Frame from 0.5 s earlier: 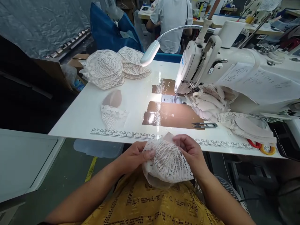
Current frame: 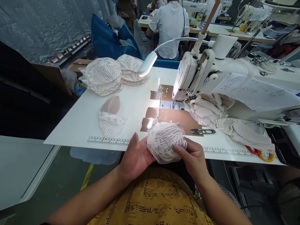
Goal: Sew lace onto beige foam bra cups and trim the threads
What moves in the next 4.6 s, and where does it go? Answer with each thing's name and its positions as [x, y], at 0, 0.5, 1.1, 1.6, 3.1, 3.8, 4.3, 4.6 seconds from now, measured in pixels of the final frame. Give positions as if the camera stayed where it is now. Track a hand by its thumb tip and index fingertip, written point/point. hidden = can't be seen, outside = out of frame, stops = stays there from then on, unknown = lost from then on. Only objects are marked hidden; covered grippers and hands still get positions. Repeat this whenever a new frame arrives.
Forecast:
beige foam bra cup with white lace: [166, 142] [168, 133] [162, 134] [163, 134] [160, 107] [161, 105] [161, 103] [162, 101]
left hand: [144, 132]/[163, 134] [150, 161]/[151, 160] [162, 142]/[162, 138] [166, 131]/[164, 135] [175, 118]/[171, 124] [171, 111]/[173, 109] unknown
right hand: [173, 146]/[172, 149] [175, 138]/[175, 138] [167, 132]/[169, 138] [169, 131]/[171, 135] [179, 114]/[174, 114] [180, 116]/[171, 113] [180, 116]/[171, 111] [180, 116]/[171, 111]

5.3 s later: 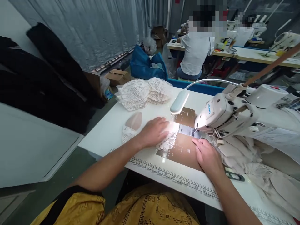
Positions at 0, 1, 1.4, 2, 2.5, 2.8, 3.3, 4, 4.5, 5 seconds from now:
beige foam bra cup with white lace: [165, 135] [161, 133] [134, 128] stops
beige foam bra cup with white lace: [132, 127] [198, 179] [239, 182] [179, 183] [176, 173] [173, 167] [174, 178] [177, 174] [200, 155] [171, 174]
left hand: [166, 130]/[167, 125] [165, 148]/[165, 138] [157, 162]/[159, 138] [176, 218]/[193, 176] [168, 178]/[171, 173] [163, 156]/[172, 162] [175, 189]/[178, 182] [164, 150]/[179, 157] outside [178, 188]/[178, 173]
right hand: [199, 147]/[192, 140] [215, 182]/[209, 173] [230, 211]/[228, 211] [183, 181]/[180, 179] [192, 174]/[194, 168] [194, 175]/[194, 180] [197, 179]/[195, 183] [204, 180]/[201, 181] [217, 159]/[215, 161] [179, 182]/[179, 185]

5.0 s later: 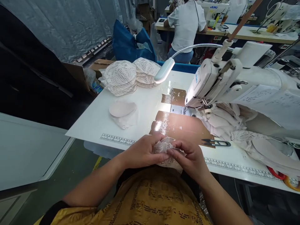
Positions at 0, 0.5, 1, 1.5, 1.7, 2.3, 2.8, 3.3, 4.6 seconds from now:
beige foam bra cup with white lace: [166, 152] [169, 151] [172, 148] [167, 129] [156, 98] [173, 115] [172, 110] [171, 108] [174, 130]
left hand: [169, 156]/[169, 145] [171, 152]/[173, 142] [175, 137]/[175, 140] [161, 111]/[158, 115] [160, 97]/[157, 104] [188, 123]/[183, 130] [182, 116]/[185, 114] [179, 113]/[183, 110] [179, 120]/[184, 115]
right hand: [169, 151]/[169, 153] [176, 142]/[179, 148] [180, 138]/[182, 144] [194, 129]/[193, 132] [205, 125]/[202, 127] [189, 126]/[183, 126] [191, 122]/[183, 116] [192, 126]/[182, 118] [190, 122]/[184, 120]

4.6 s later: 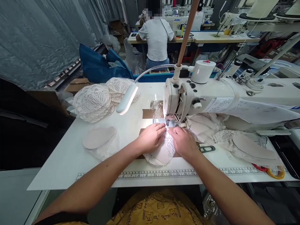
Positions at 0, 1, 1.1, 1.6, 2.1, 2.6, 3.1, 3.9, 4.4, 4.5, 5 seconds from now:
beige foam bra cup with white lace: [160, 147] [154, 139] [154, 139] [153, 138] [152, 137] [152, 137] [153, 131] [152, 120] [154, 134] stops
left hand: [163, 136]/[167, 129] [159, 135]/[159, 139] [159, 135]/[159, 138] [162, 144]/[167, 143] [162, 143]/[169, 141] [158, 142]/[167, 137] [158, 135]/[166, 131] [159, 126]/[166, 124] [160, 132]/[154, 136] [161, 132]/[156, 136] [162, 135]/[166, 129]
right hand: [174, 135]/[169, 134] [176, 135]/[169, 133] [174, 140]/[167, 138] [179, 147]/[169, 145] [178, 144]/[168, 140] [178, 144]/[170, 144] [177, 140]/[170, 139] [174, 133]/[166, 129] [175, 133]/[167, 131] [175, 133]/[167, 130] [174, 134]/[167, 129]

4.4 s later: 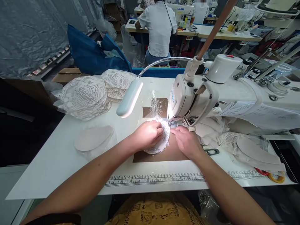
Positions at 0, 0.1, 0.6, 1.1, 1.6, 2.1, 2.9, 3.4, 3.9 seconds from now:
beige foam bra cup with white lace: [156, 135] [156, 135] [157, 135] [157, 129] [155, 124] stops
left hand: [163, 134]/[156, 137] [164, 134]/[158, 137] [165, 136]/[169, 130] [164, 133]/[169, 129] [163, 131]/[168, 126] [164, 137]/[169, 133] [162, 137]/[169, 133] [162, 136]/[167, 133] [163, 135]/[170, 131]
right hand: [179, 135]/[170, 132] [178, 135]/[169, 131] [177, 135]/[169, 130] [176, 135]/[168, 129] [177, 135]/[168, 129] [177, 135]/[168, 130] [179, 136]/[168, 129] [174, 138]/[164, 137] [176, 137]/[168, 135]

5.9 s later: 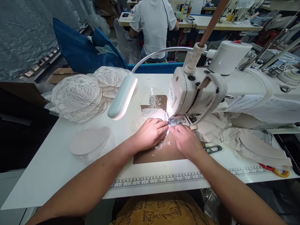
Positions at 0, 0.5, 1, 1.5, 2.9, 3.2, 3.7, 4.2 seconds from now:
left hand: [167, 133]/[170, 129] [164, 135]/[170, 131] [165, 133]/[169, 130] [164, 128]/[160, 130] [165, 126]/[160, 129] stops

